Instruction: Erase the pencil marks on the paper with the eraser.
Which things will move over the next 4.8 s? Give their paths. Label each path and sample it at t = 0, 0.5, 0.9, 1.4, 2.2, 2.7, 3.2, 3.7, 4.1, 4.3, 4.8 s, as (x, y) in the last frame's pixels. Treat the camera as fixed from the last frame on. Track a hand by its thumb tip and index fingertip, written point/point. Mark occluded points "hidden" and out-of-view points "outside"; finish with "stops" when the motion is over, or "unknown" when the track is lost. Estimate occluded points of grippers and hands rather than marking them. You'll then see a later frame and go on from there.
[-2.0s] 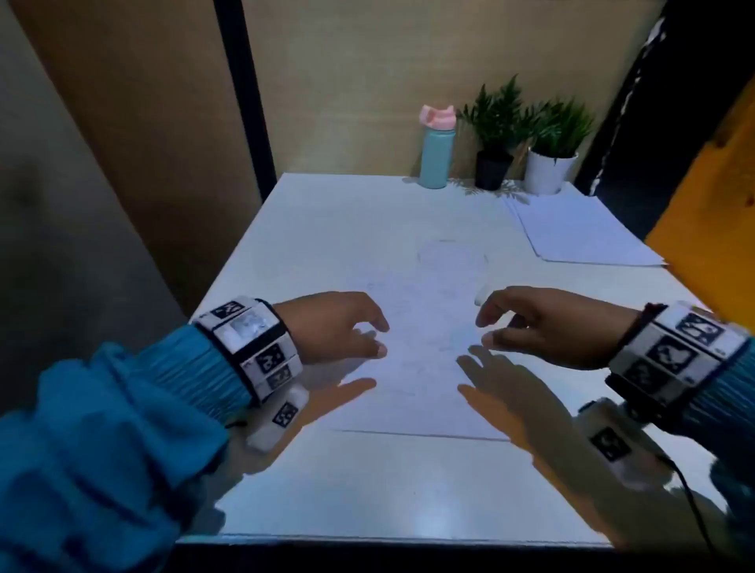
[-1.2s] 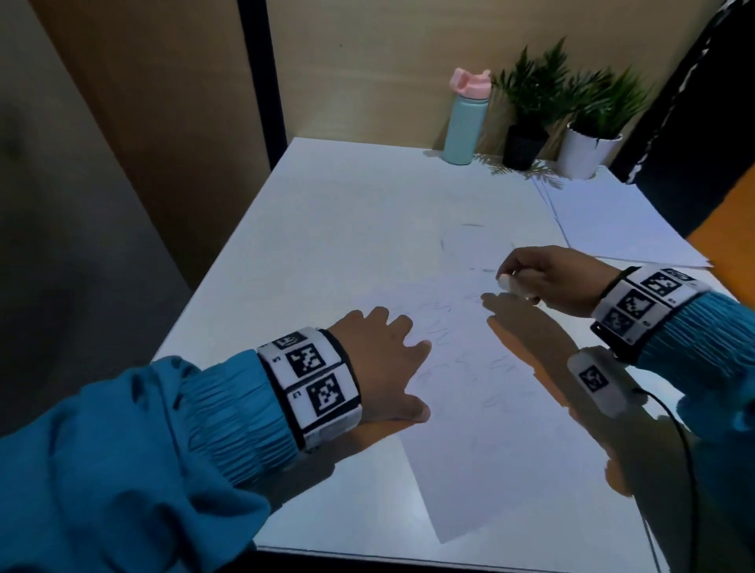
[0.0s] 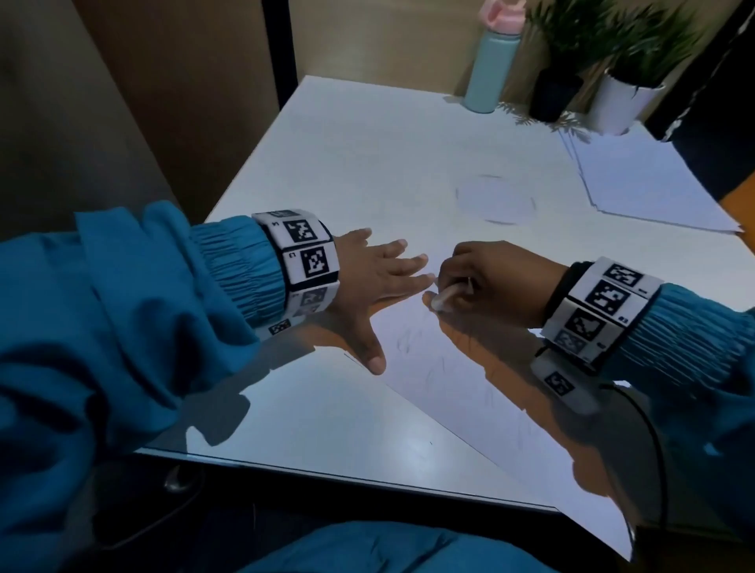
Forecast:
small white eraser: (446, 297) (426, 320) (404, 375) (424, 311) (387, 363) (413, 303) (393, 363) (415, 310) (395, 366) (421, 307) (406, 373)
left hand: (389, 365)/(430, 269) (388, 367)/(430, 272) (387, 367)/(431, 271) (389, 368)/(431, 268) (387, 370)/(430, 268) stops
right hand: (443, 297)/(453, 302) (423, 315)/(455, 325) (403, 367)/(422, 375) (423, 309)/(457, 318) (407, 375)/(402, 372) (416, 297)/(420, 303) (390, 357)/(409, 365) (416, 308)/(446, 318) (394, 356)/(407, 368) (422, 305)/(452, 315) (408, 368)/(427, 380)

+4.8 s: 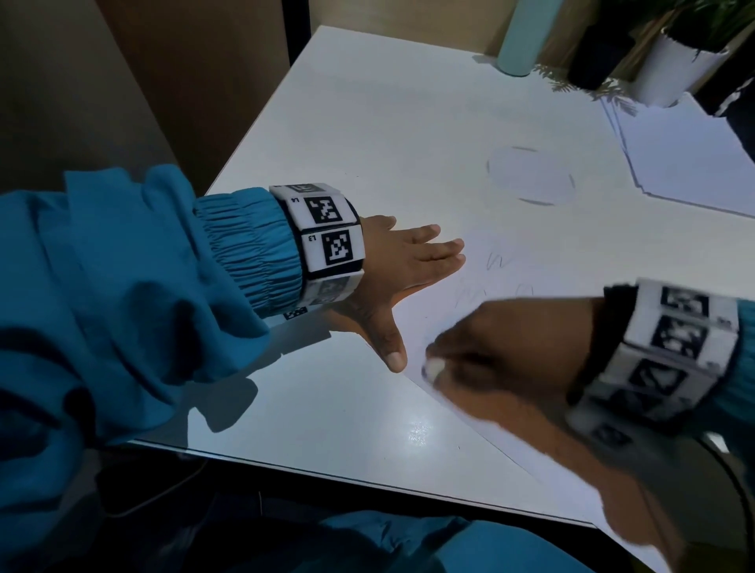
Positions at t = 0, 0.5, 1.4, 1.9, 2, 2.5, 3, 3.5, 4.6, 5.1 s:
small white eraser: (434, 370) (450, 293) (463, 258) (466, 255) (442, 303) (457, 267) (431, 306) (446, 288) (465, 269) (443, 338)
left hand: (408, 369)/(461, 251) (410, 368)/(461, 249) (412, 346)/(461, 236) (404, 343)/(455, 236) (404, 347)/(456, 239) (405, 347)/(456, 241) (404, 345)/(456, 239) (400, 345)/(451, 238) stops
right hand: (436, 364)/(456, 378) (450, 285)/(477, 303) (474, 254)/(469, 271) (473, 245)/(472, 273) (444, 288)/(471, 306) (461, 259)/(465, 277) (423, 295)/(439, 306) (445, 285)/(455, 296) (460, 266)/(468, 274) (437, 337)/(448, 336)

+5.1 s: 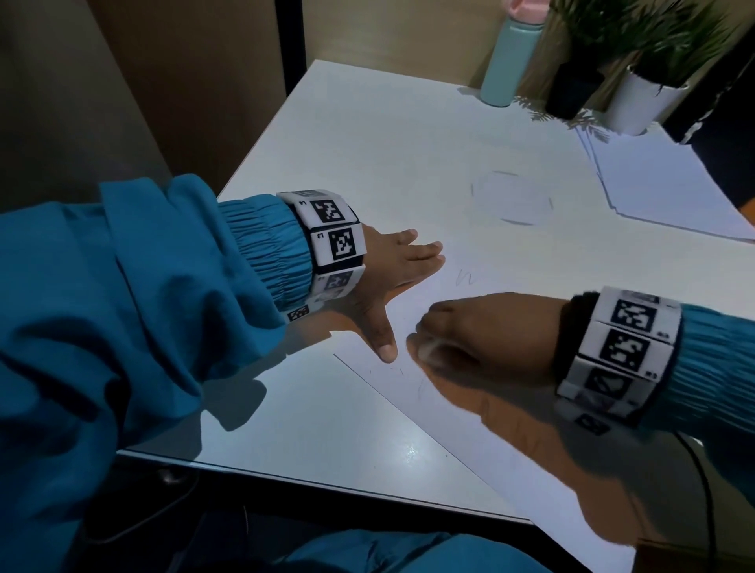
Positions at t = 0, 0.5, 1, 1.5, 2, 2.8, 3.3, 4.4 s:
white paper sheet with pencil scribbles: (494, 384) (495, 384) (494, 384) (495, 384) (494, 385) (479, 373) stops
small white eraser: (429, 350) (465, 286) (436, 347) (456, 280) (424, 348) (459, 258) (440, 291) (452, 268)
left hand: (393, 358)/(436, 252) (394, 355)/(440, 252) (392, 357)/(438, 252) (394, 356)/(438, 253) (392, 358)/(438, 251) (409, 332)/(435, 239) stops
right hand: (424, 348)/(434, 348) (465, 287)/(470, 292) (433, 352)/(439, 350) (450, 276)/(461, 284) (422, 347)/(450, 353) (462, 258)/(484, 269) (443, 294)/(469, 300) (458, 264)/(483, 275)

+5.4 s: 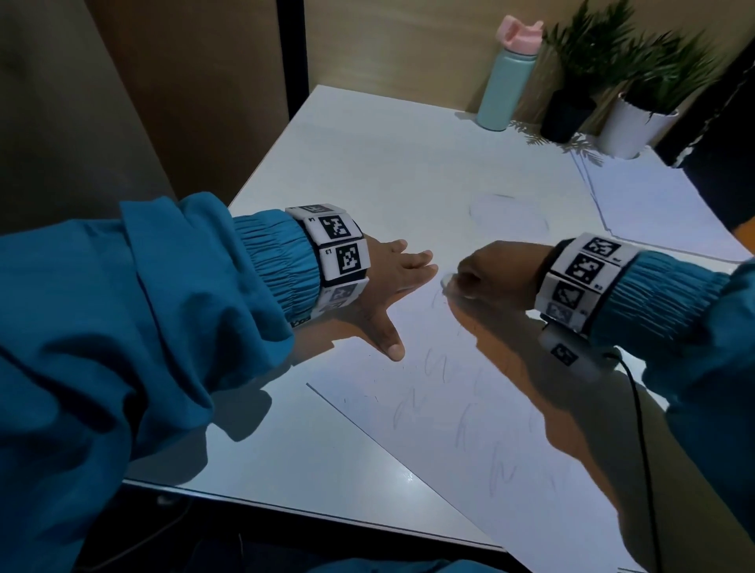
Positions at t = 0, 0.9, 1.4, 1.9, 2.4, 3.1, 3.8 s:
white paper sheet with pencil scribbles: (477, 395) (477, 395) (478, 395) (475, 370) (474, 363) (474, 360) (477, 388)
small white eraser: (449, 282) (431, 295) (444, 291) (482, 276) (479, 284) (473, 279) (451, 277)
left hand: (403, 355)/(431, 261) (403, 356)/(430, 260) (402, 354)/(430, 260) (403, 336)/(422, 246) (451, 361)/(437, 261) (425, 320)/(430, 244) (423, 349)/(437, 262)
right hand: (452, 280)/(480, 291) (434, 295)/(461, 303) (446, 290)/(475, 300) (491, 271)/(516, 285) (478, 284)/(497, 295) (478, 278)/(503, 287) (455, 270)/(463, 288)

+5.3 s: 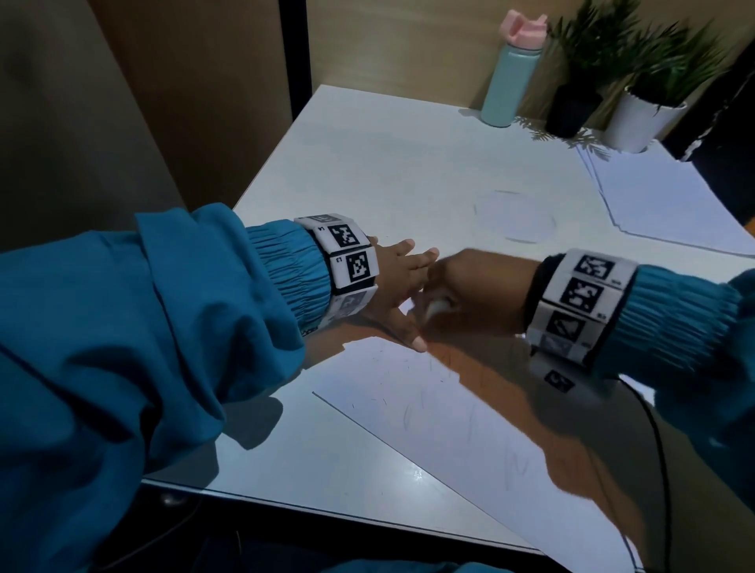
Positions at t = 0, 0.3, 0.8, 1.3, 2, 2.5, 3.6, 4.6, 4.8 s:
white paper sheet with pencil scribbles: (485, 384) (484, 384) (485, 384) (478, 381) (468, 368) (477, 358) (485, 343) stops
small white eraser: (435, 310) (445, 281) (476, 272) (478, 276) (467, 282) (432, 302) (425, 309) (432, 326) (450, 298)
left hand: (423, 347)/(444, 262) (425, 348)/(439, 266) (428, 346)/(438, 257) (418, 353)/(394, 255) (415, 369)/(430, 257) (384, 368)/(438, 282) (410, 373)/(442, 275) (403, 370)/(441, 269) (403, 367)/(438, 268)
right hand: (428, 308)/(449, 312) (442, 283)/(463, 291) (478, 271)/(481, 279) (485, 271)/(483, 281) (476, 277)/(476, 291) (437, 303)/(421, 312) (426, 306)/(433, 321) (433, 329)/(446, 342) (455, 297)/(456, 309)

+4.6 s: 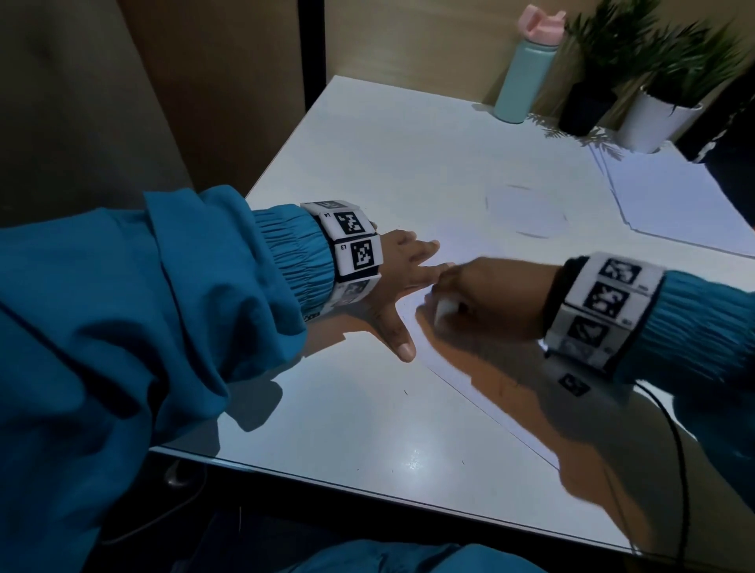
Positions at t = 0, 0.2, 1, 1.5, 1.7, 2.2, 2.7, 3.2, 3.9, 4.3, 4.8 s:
small white eraser: (445, 312) (463, 286) (433, 321) (442, 300) (468, 264) (454, 278) (464, 270) (432, 318) (435, 323) (455, 311) (469, 303)
left hand: (414, 355)/(452, 259) (413, 353)/(450, 258) (416, 357)/(451, 261) (418, 358)/(455, 263) (424, 357)/(454, 258) (427, 345)/(457, 252) (417, 350)/(452, 256) (418, 351)/(463, 264) (417, 356)/(459, 261) (411, 353)/(456, 261) (416, 362)/(457, 263)
right hand: (447, 314)/(457, 328) (468, 283)/(468, 297) (437, 324)/(464, 333) (443, 299)/(454, 309) (468, 264)/(488, 271) (470, 276)/(457, 272) (464, 271)/(473, 275) (439, 331)/(450, 331) (442, 332)/(473, 333) (459, 310)/(484, 320) (469, 293)/(499, 306)

